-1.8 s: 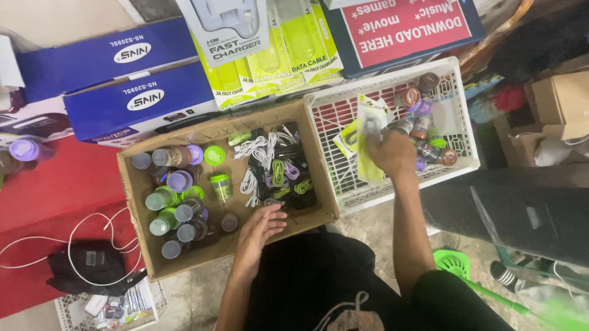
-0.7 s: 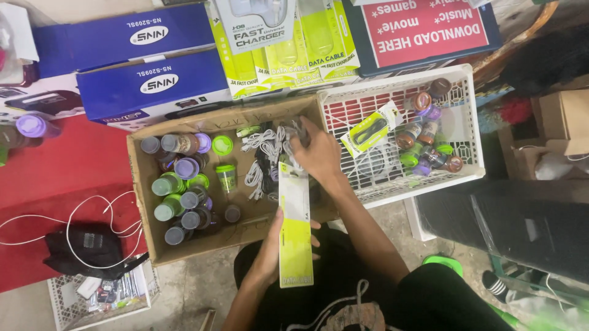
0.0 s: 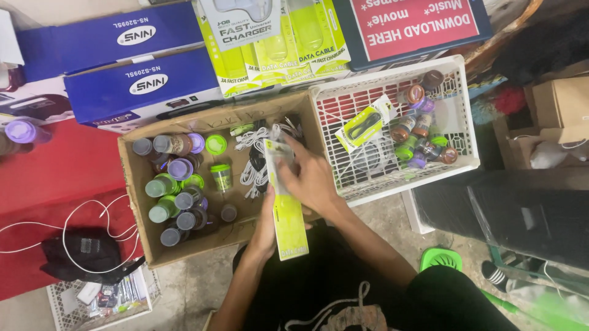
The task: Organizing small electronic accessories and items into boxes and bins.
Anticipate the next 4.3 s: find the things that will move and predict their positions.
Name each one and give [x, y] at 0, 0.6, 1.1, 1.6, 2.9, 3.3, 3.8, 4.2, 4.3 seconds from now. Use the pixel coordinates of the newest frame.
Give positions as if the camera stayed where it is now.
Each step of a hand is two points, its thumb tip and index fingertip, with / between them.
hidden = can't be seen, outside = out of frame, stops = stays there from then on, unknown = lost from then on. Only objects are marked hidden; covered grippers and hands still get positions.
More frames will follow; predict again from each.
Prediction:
yellow data cable package with clear window: [286, 200] [255, 174] [240, 66] [233, 64] [246, 61] stops
yellow fast charging cable package: [365, 124] [365, 124] [365, 124] [365, 124] [376, 144] [306, 191] [299, 204] [297, 234] [297, 231]
coiled black cable: [364, 125] [364, 125] [364, 125] [364, 125] [378, 144] [315, 189] [299, 157] [296, 137] [296, 137]
left hand: [267, 188]/[298, 199] [243, 183]/[268, 172] [247, 202]/[267, 184] [241, 207]/[263, 192] [271, 205]/[282, 197] [284, 181]/[302, 177] [286, 189]/[307, 188] [288, 211]/[313, 222] [284, 209]/[312, 218]
right hand: [281, 162]/[288, 135] [277, 202]/[279, 171] [233, 64]/[245, 45] [226, 58]/[237, 37] [385, 138]/[378, 139] [317, 211]/[321, 173] [296, 175]/[307, 143] [298, 155]/[311, 126] [296, 155]/[309, 126]

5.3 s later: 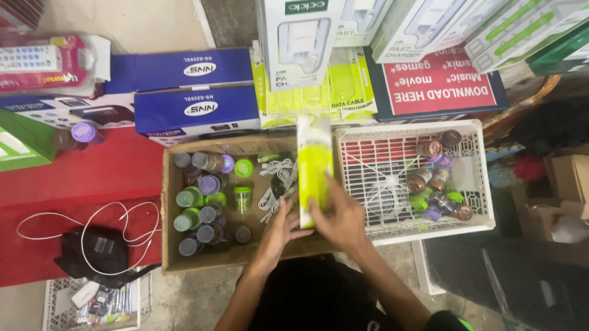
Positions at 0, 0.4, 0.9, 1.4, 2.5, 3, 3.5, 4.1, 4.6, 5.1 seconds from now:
yellow fast charging cable package: [315, 170] [329, 84] [319, 94] stops
small clear jar for orange lid: [420, 178] [420, 178] [420, 178] [420, 178] [397, 174] [282, 219] [280, 222] [261, 217] [290, 200] [297, 233]
orange jar lid: [415, 183] [415, 183] [415, 183] [415, 183] [395, 177] [285, 213] [285, 205] [284, 197] [319, 193] [305, 217]
left hand: [279, 201]/[296, 197] [288, 232]/[299, 223] [273, 237]/[284, 227] [292, 227]/[302, 221] [282, 233]/[286, 222] [297, 225]/[279, 199] [295, 220]/[282, 207] [276, 210]/[263, 199] [302, 197]/[297, 204] [301, 215]/[310, 225]
right hand: [312, 201]/[327, 174] [322, 102]/[335, 80] [346, 107]/[348, 99] [408, 200]/[427, 188] [396, 176]/[403, 163] [295, 211]/[295, 191] [285, 211]/[283, 204] [294, 194]/[284, 195] [329, 190]/[317, 188] [302, 223]/[300, 202]

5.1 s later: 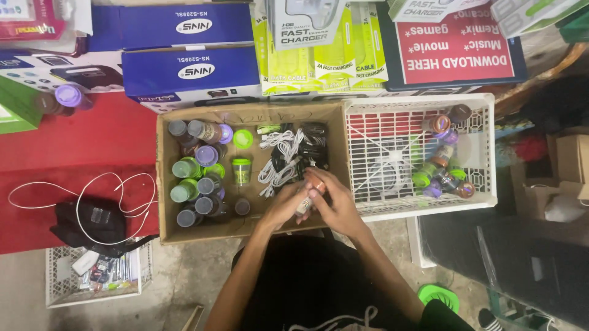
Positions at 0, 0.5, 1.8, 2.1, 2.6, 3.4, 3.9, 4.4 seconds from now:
small clear jar for orange lid: [306, 202] [299, 203] [279, 156] [266, 157] [248, 166] [246, 170] stops
orange jar lid: [317, 186] [306, 191] [278, 153] [264, 154] [247, 162] [246, 169] stops
small green-lidded jar with green label: [241, 171] [241, 171] hidden [247, 161] [246, 171] [245, 189] stops
small clear jar for green lid: [424, 176] [424, 176] [424, 176] [424, 176] [424, 176] [424, 176] [417, 170] [412, 166]
green jar lid: [421, 179] [421, 179] [421, 179] [421, 179] [421, 179] [421, 179] [414, 172] [409, 167]
left hand: [308, 184]/[317, 194] [297, 178]/[311, 193] [260, 173]/[261, 176] [258, 172]/[254, 166] [255, 181]/[253, 182] [278, 198]/[265, 192] [297, 208]/[288, 202] [306, 211]/[301, 204]
right hand: [312, 191]/[310, 170] [291, 230]/[302, 175] [279, 160]/[281, 154] [264, 166]/[264, 142] [249, 176]/[243, 155] [298, 166]/[295, 153] [406, 181]/[429, 163] [400, 173]/[418, 156]

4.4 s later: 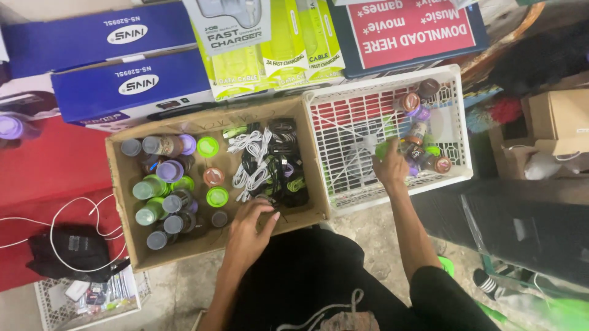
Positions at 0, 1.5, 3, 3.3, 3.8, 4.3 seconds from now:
small clear jar for green lid: [385, 150] [272, 204] [237, 200] [235, 203] [234, 207] [226, 205]
green jar lid: [382, 152] [293, 183] [235, 188] [235, 200] [235, 216] hidden
left hand: [276, 216]/[270, 209] [268, 215]/[266, 191] [252, 205]/[221, 189] [256, 209]/[248, 188] [222, 209]/[224, 198] [247, 215]/[246, 202]
right hand: [374, 159]/[389, 140] [286, 186]/[293, 179] [257, 194]/[253, 179] [254, 193]/[244, 185] [254, 217]/[246, 212] [390, 141]/[390, 145]

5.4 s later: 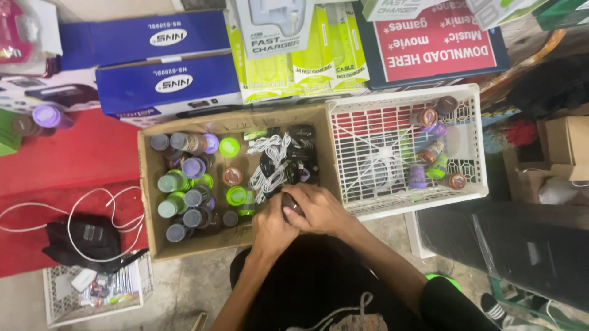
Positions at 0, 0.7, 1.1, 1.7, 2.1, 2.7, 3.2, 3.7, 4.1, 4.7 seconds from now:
small dark jar with barcode label: [291, 207] [291, 199] [297, 207] [286, 215] [281, 205] [247, 165] [233, 162] [227, 164] stops
dark brown jar lid: [290, 201] [330, 167] [309, 182] [290, 202] [281, 194] hidden hidden hidden hidden hidden
small jar with purple label: [417, 175] [417, 175] [417, 175] [417, 175] [417, 175] [417, 175] [417, 175] [417, 175] [411, 167] [401, 154]
purple jar lid: [418, 184] [418, 184] [418, 184] [418, 184] [418, 184] [418, 184] [418, 184] [418, 184] [412, 169] [402, 146]
left hand: [294, 211]/[285, 197] [304, 201]/[300, 201] [294, 188]/[307, 200] [282, 189]/[296, 201] [268, 186]/[286, 194] [261, 213]/[250, 185] [264, 211]/[248, 186] [264, 211]/[254, 186] [272, 217]/[264, 194] [291, 219]/[286, 192]
right hand: [286, 210]/[285, 187] [330, 164]/[323, 162] [308, 188]/[311, 171] [281, 231]/[286, 189] [276, 224]/[280, 180] [235, 170]/[258, 151] [238, 163]/[243, 152] [248, 174]/[244, 163] [410, 159]/[415, 152] [401, 145]/[400, 140]

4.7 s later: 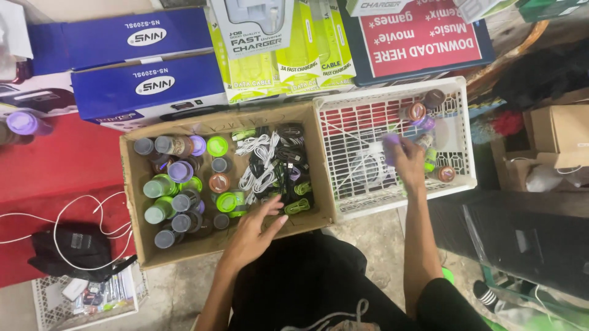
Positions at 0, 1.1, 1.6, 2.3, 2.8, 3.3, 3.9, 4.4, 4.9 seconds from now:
small jar with purple label: [392, 149] [274, 229] [270, 227] [275, 225] [277, 204] [291, 201] [273, 214] [273, 215] [274, 219]
purple jar lid: [392, 141] [273, 209] [279, 210] [299, 188] [313, 172] [300, 179] [277, 197] [275, 198] [277, 210]
left hand: [283, 220]/[278, 193] [262, 200]/[280, 226] [267, 204]/[283, 220] [273, 199]/[280, 218] [274, 190]/[284, 199] [286, 192]/[299, 197] [266, 192]/[282, 197] [263, 196]/[280, 200] [272, 222]/[282, 203]
right hand: [391, 140]/[390, 135] [270, 208]/[270, 199] [274, 222]/[270, 197] [275, 207]/[271, 192] [323, 161]/[305, 161] [303, 183]/[303, 169] [271, 231]/[267, 188] [271, 232]/[265, 193] [270, 232]/[275, 208]

